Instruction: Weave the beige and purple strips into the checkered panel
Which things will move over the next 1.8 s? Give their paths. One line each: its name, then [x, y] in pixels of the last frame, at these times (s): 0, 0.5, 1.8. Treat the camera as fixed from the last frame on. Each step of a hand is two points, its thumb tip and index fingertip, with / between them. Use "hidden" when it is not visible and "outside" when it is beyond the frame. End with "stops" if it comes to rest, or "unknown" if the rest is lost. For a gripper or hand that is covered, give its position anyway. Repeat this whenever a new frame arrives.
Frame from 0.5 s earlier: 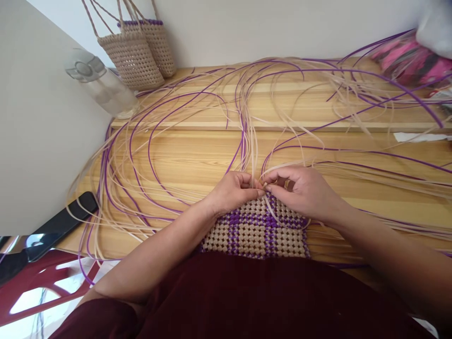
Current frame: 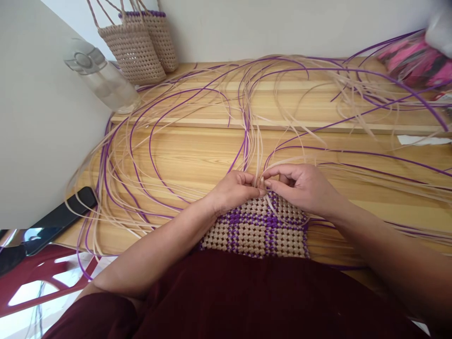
right hand: [268, 183]/[263, 182] [271, 189]/[282, 197] [280, 187]/[280, 191]

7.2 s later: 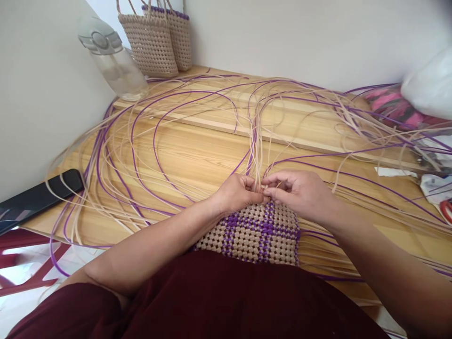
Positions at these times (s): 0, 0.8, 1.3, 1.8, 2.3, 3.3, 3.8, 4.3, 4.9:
long beige weaving strip: [264, 186] hidden hidden [257, 182] [223, 167] [224, 173] [225, 176] [224, 179] [220, 178]
left hand: [273, 202]/[261, 198] [270, 199]/[261, 199] [270, 199]/[260, 199] [274, 199]/[261, 198] [275, 201]/[268, 194] [274, 195]/[263, 198] [269, 196]/[264, 200] [270, 200]/[269, 193] [261, 199]/[262, 191]

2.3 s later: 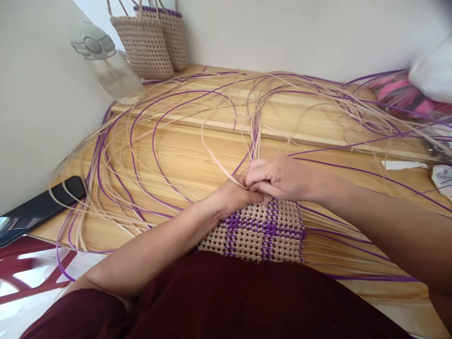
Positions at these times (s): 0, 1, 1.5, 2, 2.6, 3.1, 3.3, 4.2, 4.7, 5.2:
long beige weaving strip: [222, 168] [223, 174] [225, 177] [223, 179] [219, 179] [221, 169] [222, 170] [225, 180] [223, 188] [224, 186]
left hand: [277, 201]/[270, 193] [276, 195]/[265, 198] [271, 195]/[266, 200] [272, 199]/[271, 192] [263, 199]/[264, 190] [267, 200]/[268, 193] [272, 204]/[271, 192] [274, 198]/[268, 198] [266, 196]/[262, 202] [270, 196]/[267, 202]
right hand: [252, 185]/[250, 193] [270, 187]/[263, 185] [266, 185]/[258, 185] [261, 187]/[249, 190] [246, 184]/[246, 188] [250, 181]/[249, 186] [249, 182]/[248, 186] [272, 209]/[271, 206] [281, 221]/[280, 222] [282, 228]/[282, 230]

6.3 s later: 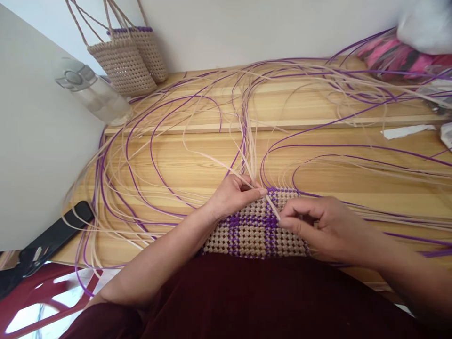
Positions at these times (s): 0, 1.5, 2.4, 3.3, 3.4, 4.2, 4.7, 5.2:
long beige weaving strip: [226, 167] [221, 163] [223, 162] [273, 190] [274, 172] [293, 167] [302, 199] [302, 199]
left hand: [270, 192]/[263, 197] [271, 206]/[258, 197] [271, 199]/[261, 195] [269, 202]/[264, 195] [269, 202]/[264, 194] [272, 194]/[265, 198] [267, 197]/[262, 199] [267, 195]/[259, 197]
right hand: [283, 222]/[288, 227] [265, 174]/[270, 181] unknown

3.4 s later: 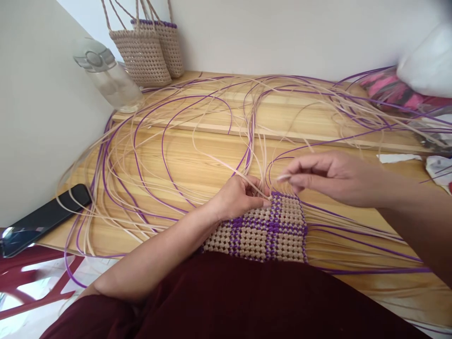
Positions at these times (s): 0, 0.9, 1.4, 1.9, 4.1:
long beige weaving strip: [284, 179] [301, 176] [306, 207] [306, 208] [308, 193]
left hand: [276, 206]/[270, 199] [278, 199]/[269, 203] [273, 202]/[267, 203] [272, 200]/[264, 201] [271, 198]/[266, 200]
right hand: [289, 179]/[281, 182] [280, 215]/[263, 191] [269, 199]/[278, 199] [265, 192]/[271, 195] unknown

